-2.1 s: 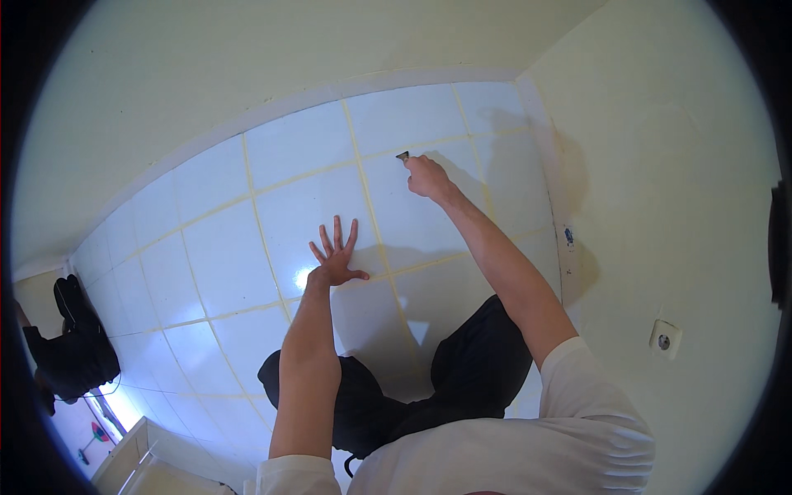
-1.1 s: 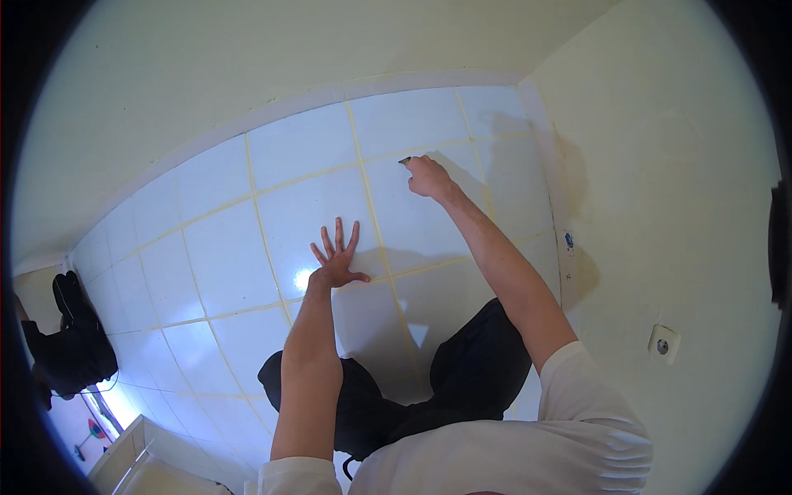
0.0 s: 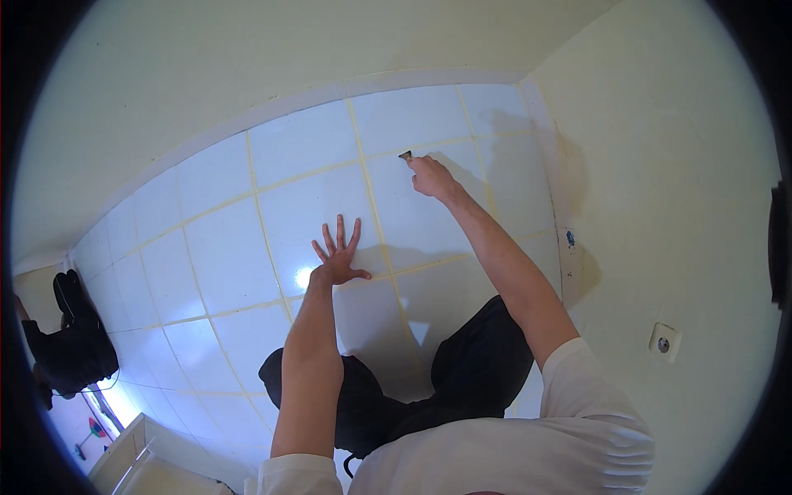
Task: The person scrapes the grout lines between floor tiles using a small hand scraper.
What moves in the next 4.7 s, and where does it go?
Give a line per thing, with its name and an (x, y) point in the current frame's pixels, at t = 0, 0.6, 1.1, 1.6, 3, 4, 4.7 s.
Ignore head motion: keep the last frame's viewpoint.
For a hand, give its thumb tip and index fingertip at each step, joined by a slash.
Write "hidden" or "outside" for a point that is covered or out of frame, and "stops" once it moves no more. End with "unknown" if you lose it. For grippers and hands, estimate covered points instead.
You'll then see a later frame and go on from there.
small metal hand scraper: (407, 157) (407, 155) (410, 155) (404, 161) (442, 216) (451, 170) (448, 184)
right hand: (419, 176)/(414, 168) (419, 174)/(415, 168) (419, 176)/(415, 171) (417, 177)/(412, 173) (468, 226)/(466, 223) (460, 161)/(459, 161) (465, 172)/(465, 172)

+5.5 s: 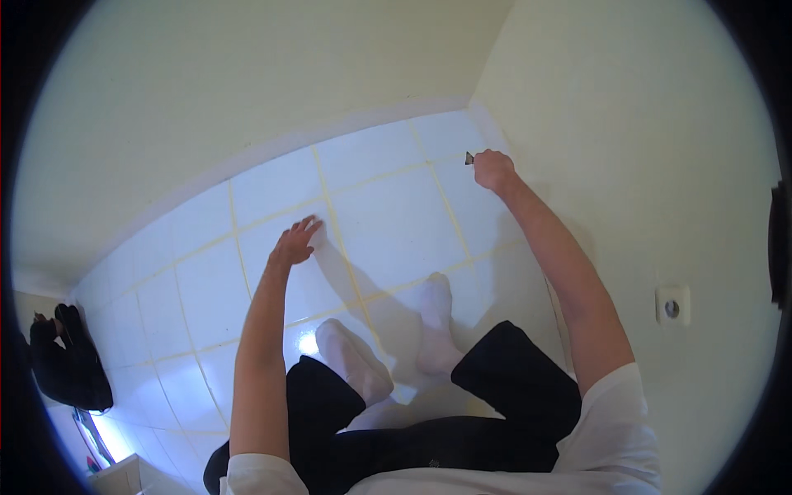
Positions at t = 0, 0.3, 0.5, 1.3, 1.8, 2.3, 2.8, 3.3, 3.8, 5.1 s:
small metal hand scraper: (470, 158) (510, 168) (508, 166) (464, 244) (431, 214) (434, 213) (434, 198) (424, 215) (422, 210) (437, 207)
left hand: (312, 247)/(322, 217) (300, 223)/(306, 191) (318, 204)/(325, 169) (375, 239)/(369, 211) (370, 244)/(378, 211) (377, 238)/(375, 207) (380, 231)/(375, 202) (381, 231)/(377, 202) unknown
right hand: (484, 164)/(483, 166) (517, 177)/(518, 175) (524, 179)/(525, 175) (470, 256)/(471, 257) (437, 231)/(437, 213) (438, 232)/(440, 210) (446, 222)/(445, 197) (430, 223)/(430, 215) (427, 221)/(435, 221) (437, 216)/(445, 220)

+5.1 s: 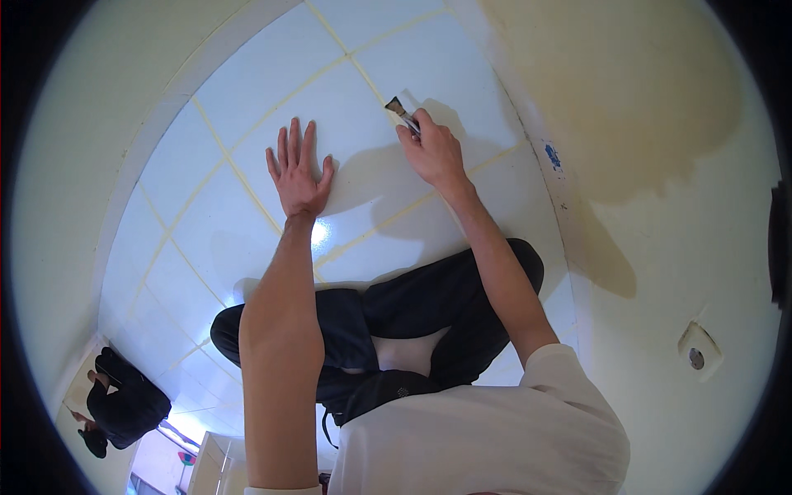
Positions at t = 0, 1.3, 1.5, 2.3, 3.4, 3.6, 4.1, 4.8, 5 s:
small metal hand scraper: (401, 114) (389, 119) (387, 123) (388, 131) stops
left hand: (328, 157)/(314, 123) (601, 448)/(601, 441) (595, 426)/(597, 415) (337, 169)/(326, 146) stops
right hand: (402, 129)/(415, 131) (396, 136)/(405, 137) (394, 139)/(402, 139) (393, 148)/(403, 151) (398, 144)/(409, 153) (401, 148)/(413, 155) (404, 159)/(399, 130) stops

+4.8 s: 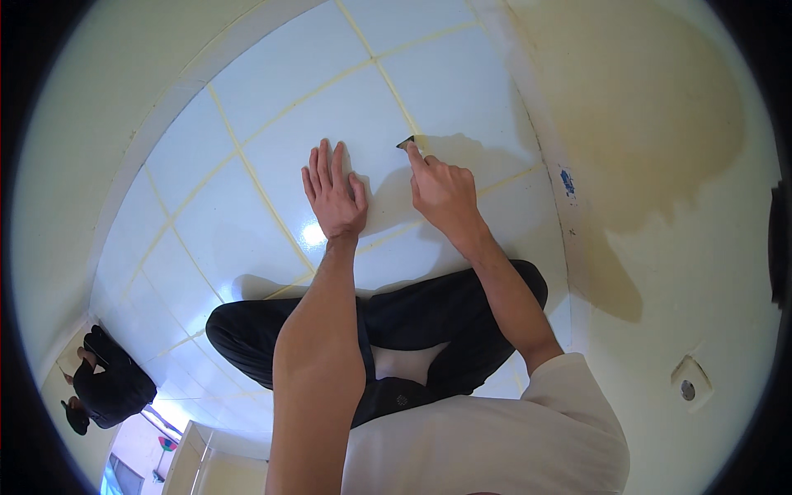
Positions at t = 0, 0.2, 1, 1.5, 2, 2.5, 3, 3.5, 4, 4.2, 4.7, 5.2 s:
right hand: (419, 175)/(416, 148) (417, 172)/(414, 146) (414, 166)/(412, 144) (413, 165)/(411, 140) (408, 165)/(409, 142) (411, 168)/(412, 139) (411, 168)/(411, 139) (411, 166)/(413, 140) (406, 164)/(411, 143) (405, 161)/(406, 141) (405, 163)/(407, 143) (408, 167)/(409, 142)

